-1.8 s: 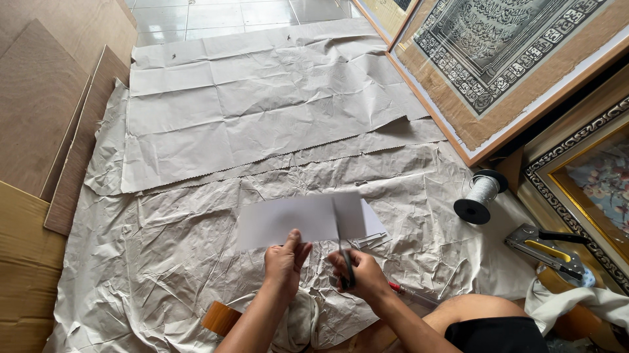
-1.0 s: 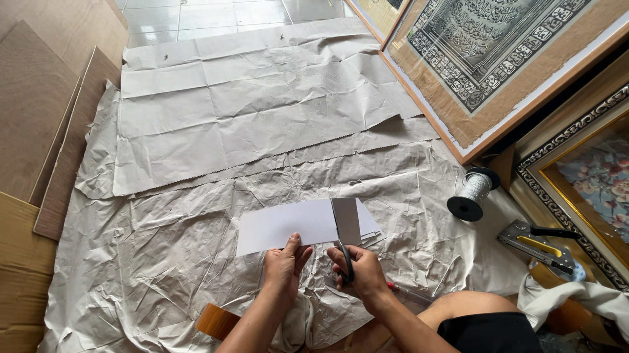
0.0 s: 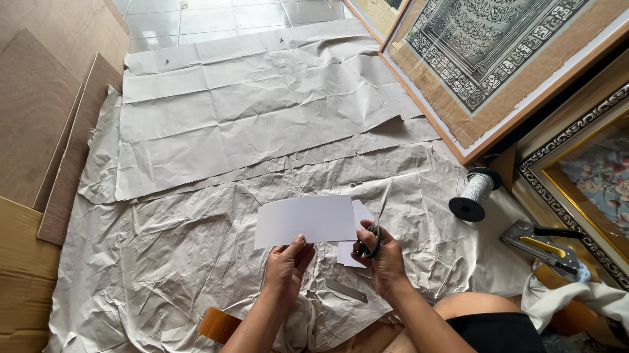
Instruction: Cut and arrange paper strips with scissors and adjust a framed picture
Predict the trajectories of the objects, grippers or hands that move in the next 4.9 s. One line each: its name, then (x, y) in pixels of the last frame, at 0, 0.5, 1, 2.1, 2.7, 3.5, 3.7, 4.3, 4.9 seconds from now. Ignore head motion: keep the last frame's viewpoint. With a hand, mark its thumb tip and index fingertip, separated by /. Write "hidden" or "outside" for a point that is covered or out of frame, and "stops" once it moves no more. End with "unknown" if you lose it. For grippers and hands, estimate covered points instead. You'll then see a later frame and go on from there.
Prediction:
black-handled scissors: (376, 227) (373, 228) (375, 226) (321, 259) (327, 253) (328, 250) (329, 253) (341, 248) (346, 251)
white card sheet: (306, 221) (303, 218) (305, 218) (292, 216) (298, 215) (298, 216) (298, 218) (308, 223) (307, 233)
left hand: (302, 237)/(296, 242) (302, 237)/(304, 237) (303, 237)/(303, 240) (293, 234)/(292, 236) (298, 234)/(296, 240) (298, 234)/(296, 239) (298, 234)/(298, 238) (314, 240)/(316, 244) (320, 247)/(324, 252)
right hand: (359, 231)/(363, 223) (356, 234)/(360, 229) (356, 234)/(361, 225) (310, 274)/(308, 266) (316, 266)/(315, 262) (317, 262)/(318, 262) (319, 266)/(318, 270) (329, 256)/(328, 260) (336, 257)/(335, 266)

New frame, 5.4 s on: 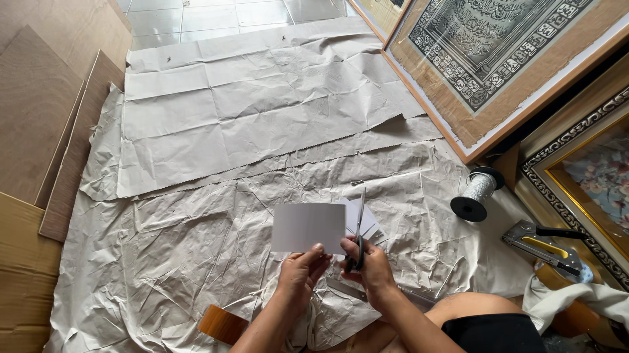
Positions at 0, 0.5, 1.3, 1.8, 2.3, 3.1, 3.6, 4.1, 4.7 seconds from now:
black-handled scissors: (359, 235) (372, 228) (373, 227) (331, 261) (323, 256) (325, 254) (324, 254) (334, 253) (339, 251)
white card sheet: (309, 228) (316, 220) (317, 221) (287, 210) (304, 215) (308, 214) (306, 215) (312, 221) (313, 229)
left hand: (321, 247)/(320, 250) (310, 240)/(306, 243) (312, 241)/(305, 244) (285, 231)/(283, 233) (303, 236)/(301, 240) (306, 235)/(304, 239) (305, 235)/(302, 239) (315, 241)/(313, 244) (322, 246)/(323, 255)
right hand: (344, 241)/(344, 240) (353, 237)/(356, 229) (354, 235)/(359, 227) (315, 266)/(316, 260) (310, 268)/(312, 266) (313, 265)/(312, 266) (313, 262)/(316, 271) (319, 260)/(322, 270) (324, 253)/(325, 264)

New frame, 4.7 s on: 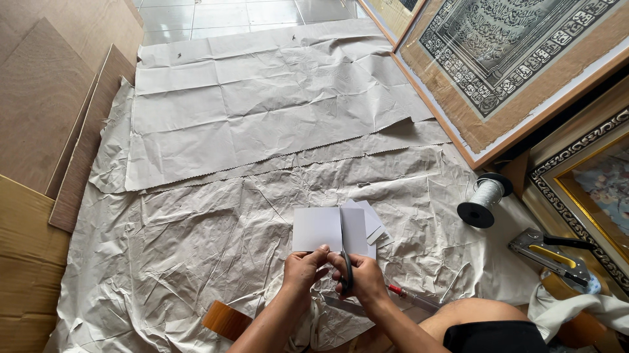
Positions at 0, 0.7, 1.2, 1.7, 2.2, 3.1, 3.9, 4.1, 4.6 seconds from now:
black-handled scissors: (344, 252) (364, 235) (372, 228) (381, 229) (372, 229) (374, 225) (364, 235) (341, 256) (328, 258)
white card sheet: (318, 229) (321, 227) (331, 223) (339, 230) (335, 238) (332, 231) (321, 221) (303, 209) (314, 217)
left hand: (327, 246)/(328, 256) (328, 247)/(321, 250) (309, 238)/(307, 234) (312, 232)/(313, 231) (306, 228)/(309, 221) (315, 237)/(314, 233) (304, 232)/(301, 226) (289, 224)/(285, 219) (300, 228)/(298, 223)
right hand: (330, 254)/(330, 265) (348, 245)/(349, 237) (355, 239)/(357, 230) (374, 224)/(368, 234) (357, 243)/(357, 232) (351, 241)/(360, 228) (341, 245)/(347, 234) (326, 261)/(324, 257) (318, 271)/(318, 266)

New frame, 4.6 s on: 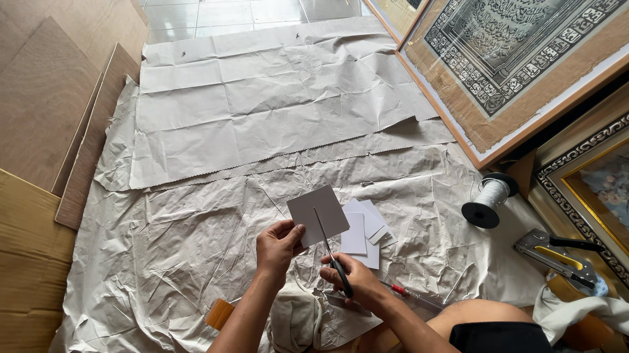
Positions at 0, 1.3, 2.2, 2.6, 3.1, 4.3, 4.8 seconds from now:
black-handled scissors: (331, 257) (335, 255) (346, 258) (386, 218) (426, 208) hidden hidden
white card sheet: (317, 216) (318, 219) (323, 239) (334, 239) hidden hidden hidden
white paper strip: hidden hidden (346, 229) (351, 187) (351, 187) hidden hidden
left hand: (303, 226)/(301, 222) (306, 231)/(302, 230) (322, 243)/(315, 252) (335, 236)/(334, 231) (393, 219)/(377, 211) outside unknown
right hand: (320, 270)/(321, 265) (323, 268)/(326, 266) (339, 268)/(337, 274) (369, 229)/(384, 220) (409, 231)/(433, 211) outside unknown

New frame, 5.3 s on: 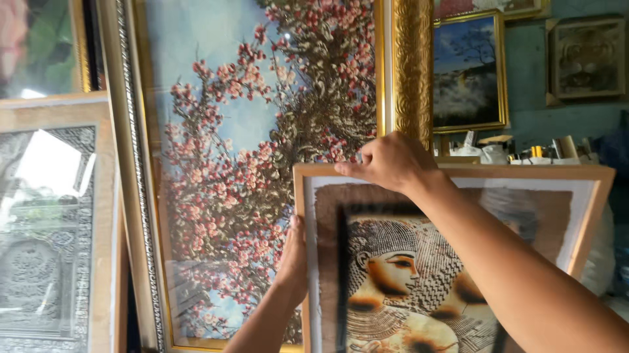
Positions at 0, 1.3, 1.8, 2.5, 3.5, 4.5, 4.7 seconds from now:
left hand: (293, 219)/(296, 221) outside outside outside outside outside outside
right hand: (339, 171)/(383, 173) outside outside outside outside outside outside

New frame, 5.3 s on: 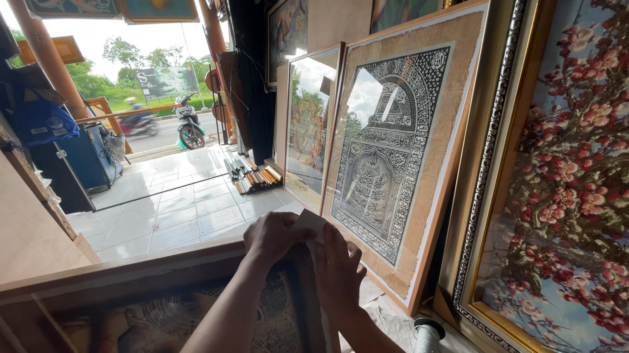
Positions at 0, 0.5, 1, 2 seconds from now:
wood-framed Egyptian picture: (177, 319) (176, 318) (171, 329) (264, 337)
left hand: (314, 230)/(300, 236) (314, 235)/(301, 230) (319, 238)/(308, 235) outside
right hand: (320, 249)/(326, 228) (320, 237)/(320, 226) (318, 241)/(329, 227) outside

